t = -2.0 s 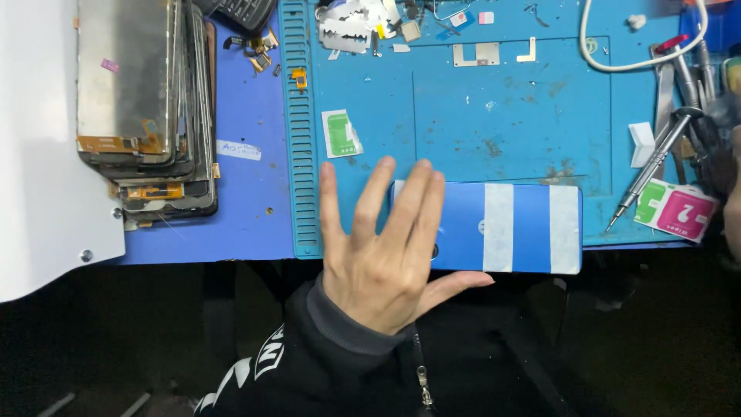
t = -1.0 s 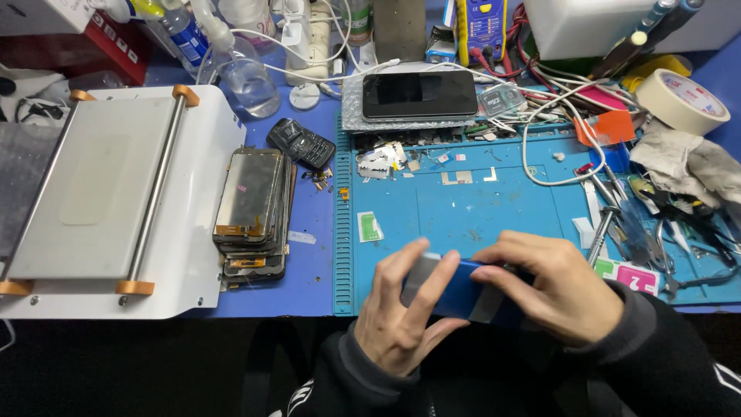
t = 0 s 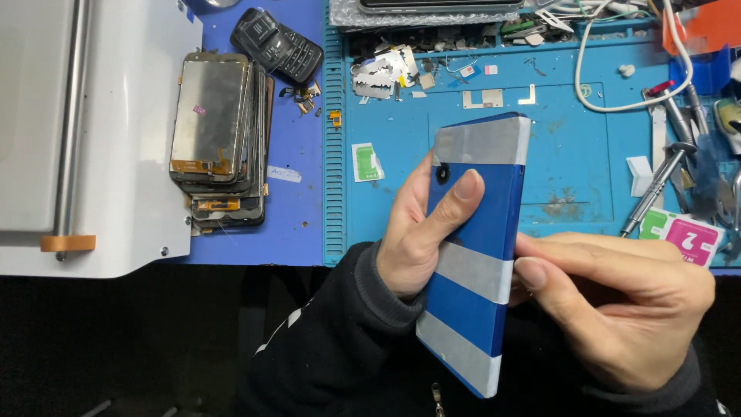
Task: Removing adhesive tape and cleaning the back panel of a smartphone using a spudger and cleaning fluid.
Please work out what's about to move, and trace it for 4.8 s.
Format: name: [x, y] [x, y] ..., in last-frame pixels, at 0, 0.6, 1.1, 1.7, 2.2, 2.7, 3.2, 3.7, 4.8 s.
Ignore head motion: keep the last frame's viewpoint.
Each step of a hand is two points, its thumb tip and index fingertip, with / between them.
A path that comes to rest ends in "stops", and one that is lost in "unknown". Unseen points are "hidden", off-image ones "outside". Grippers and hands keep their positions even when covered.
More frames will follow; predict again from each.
blue smartphone with tape strips: [475, 249] [483, 248] [463, 240] [457, 239] [450, 239] [452, 255] [473, 261] [467, 260] [467, 248]
left hand: [467, 178]/[490, 157] [511, 221]/[477, 169] [479, 204]/[447, 159] [476, 204]/[444, 163] [453, 195]/[436, 153] [437, 186]/[467, 161] [479, 219]/[478, 181] [471, 213]/[469, 177] [482, 219]/[461, 183]
right hand: [532, 254]/[526, 229] [544, 206]/[542, 246] [512, 207]/[527, 238] [504, 216]/[516, 236] [491, 250]/[500, 236] [489, 305]/[497, 254] [521, 218]/[523, 248] [521, 240]/[531, 249] [528, 205]/[535, 226]

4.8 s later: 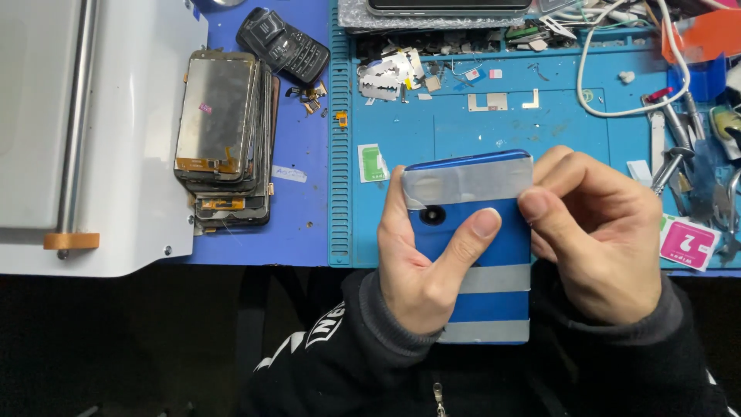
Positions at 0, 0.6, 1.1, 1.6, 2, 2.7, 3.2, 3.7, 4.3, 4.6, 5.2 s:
blue smartphone with tape strips: [475, 247] [466, 237] [478, 242] [460, 245] [458, 249] [438, 296] [432, 298] [447, 260] [504, 213] [507, 212] [509, 194]
small white cleaning wipe: [639, 171] [639, 171] [639, 171] [639, 171] [639, 171] [639, 171] [639, 171] [672, 169] [682, 186] outside [539, 321]
left hand: [494, 217]/[471, 181] [470, 201]/[449, 165] [481, 209]/[455, 172] [437, 182]/[437, 137] [432, 184]/[449, 147] [463, 257]/[428, 212] [451, 267]/[415, 231] [439, 232]/[401, 174] [488, 256]/[464, 197] [481, 296]/[479, 222] [512, 313]/[500, 251]
right hand: [535, 203]/[542, 225] [510, 206]/[516, 200] [519, 187]/[527, 211] [502, 277]/[503, 207] [496, 296]/[502, 211] [500, 242]/[518, 255] [494, 262]/[505, 267] [666, 184]/[686, 170] [702, 196]/[693, 192] outside [561, 314]/[569, 307]

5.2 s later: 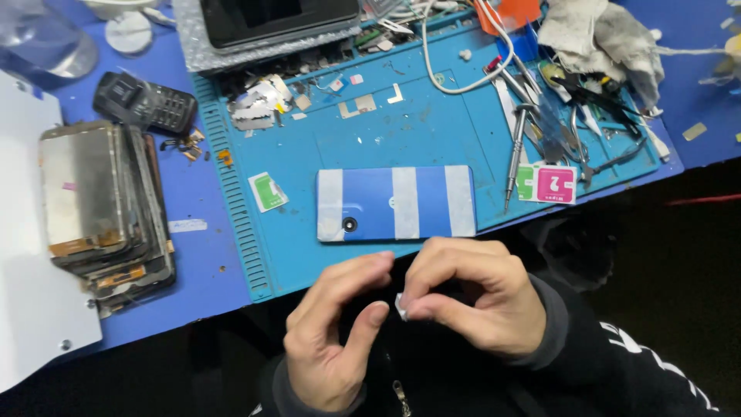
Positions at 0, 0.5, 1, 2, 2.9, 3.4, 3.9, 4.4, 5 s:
small white cleaning wipe: [402, 306] [373, 300] [341, 282] [183, 326] outside outside [161, 411] [175, 394] [373, 319]
clear spray bottle: [46, 42] [46, 42] [46, 42] outside outside [103, 362] [27, 207] outside outside
left hand: [378, 306]/[351, 255] [356, 314]/[354, 303] [302, 310]/[303, 297] [115, 352]/[132, 346] outside outside outside outside [340, 321]/[337, 318]
right hand: [414, 293]/[414, 286] [378, 308]/[371, 293] [352, 293]/[344, 279] outside outside [44, 341]/[109, 303] unknown

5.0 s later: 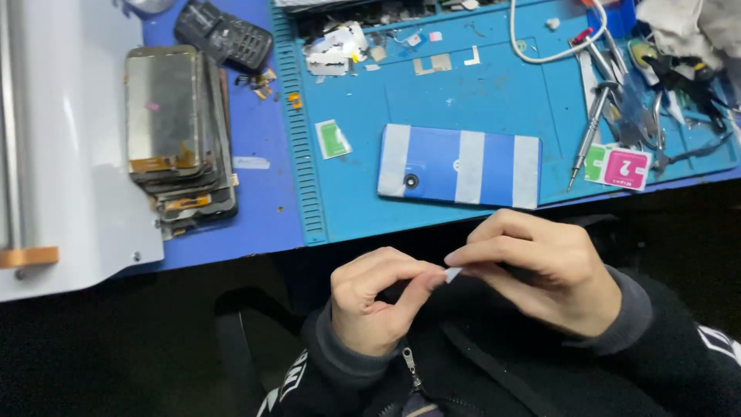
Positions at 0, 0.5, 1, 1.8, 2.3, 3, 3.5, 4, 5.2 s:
small white cleaning wipe: [452, 273] [536, 148] [458, 161] [447, 130] [466, 134] [446, 130] [441, 127] [444, 119] [438, 123]
left hand: [432, 267]/[430, 263] [493, 234]/[493, 208] [464, 237]/[482, 222] [448, 207]/[453, 187] [455, 203]/[460, 194] [455, 205]/[459, 204] [450, 202]/[456, 205] [450, 200]/[456, 201] [460, 214]/[455, 210]
right hand: [473, 273]/[458, 256] [550, 160]/[540, 140] [477, 184]/[459, 160] [470, 166]/[454, 138] [486, 170]/[468, 135] [475, 162]/[456, 128] [484, 168]/[466, 136] [471, 154]/[455, 127] [462, 169]/[442, 139]

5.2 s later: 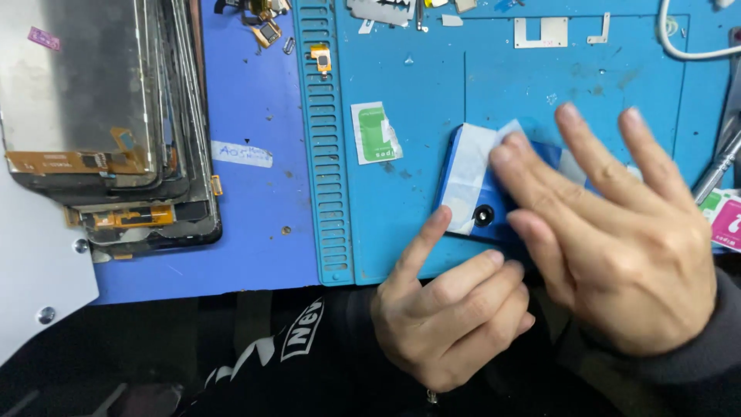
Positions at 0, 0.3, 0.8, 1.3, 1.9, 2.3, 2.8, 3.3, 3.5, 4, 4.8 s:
blue smartphone with tape strips: [538, 191] [538, 191] [538, 191] [538, 191] [538, 191] [538, 191] [538, 191] [538, 191] [578, 209] [588, 214] [593, 212]
small white cleaning wipe: [507, 139] [503, 175] [499, 171] [535, 141] [535, 177] [499, 220] [508, 181] [492, 192] [502, 190] [526, 233] [643, 143]
left hand: [530, 310]/[518, 295] [525, 313]/[513, 293] [525, 314]/[508, 292] [527, 317]/[514, 297] [537, 369]/[487, 344] [525, 404]/[459, 352] [516, 407]/[450, 356] [514, 398]/[475, 349] [513, 402]/[485, 350] [517, 343]/[496, 347] [550, 306]/[578, 276]
right hand: [536, 223]/[512, 171] [535, 224]/[512, 170] [525, 228]/[505, 171] [545, 223]/[529, 167] [549, 252]/[532, 195] [534, 282]/[503, 232] [523, 267]/[494, 215] [519, 247]/[500, 194] [521, 275]/[504, 224] [547, 278]/[527, 239] [593, 261]/[627, 178]

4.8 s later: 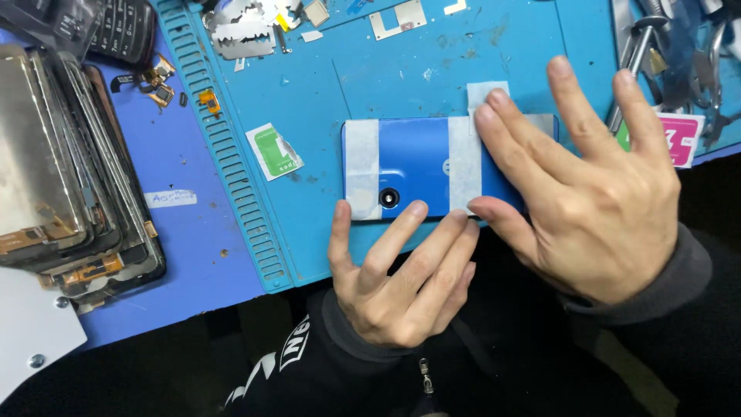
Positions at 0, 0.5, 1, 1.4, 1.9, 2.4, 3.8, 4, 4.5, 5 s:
small white cleaning wipe: [486, 98] [495, 177] [503, 124] [494, 146] [497, 172] [491, 160] [484, 148] [491, 151] [510, 183] [508, 183]
left hand: [457, 262]/[471, 229] [456, 255]/[469, 228] [468, 247]/[473, 218] [487, 234]/[457, 100] [479, 221]/[429, 118] [469, 212]/[420, 90] [469, 219]/[422, 95] [471, 216]/[430, 95] [462, 216]/[432, 98] [483, 219]/[458, 92]
right hand: [483, 212]/[486, 132] [503, 219]/[488, 165] [509, 181]/[483, 137] [509, 205]/[482, 160] [501, 215]/[483, 167] [503, 195]/[485, 152] [504, 205]/[479, 163] [505, 205]/[483, 165] [522, 237]/[504, 192] [528, 247]/[516, 198]

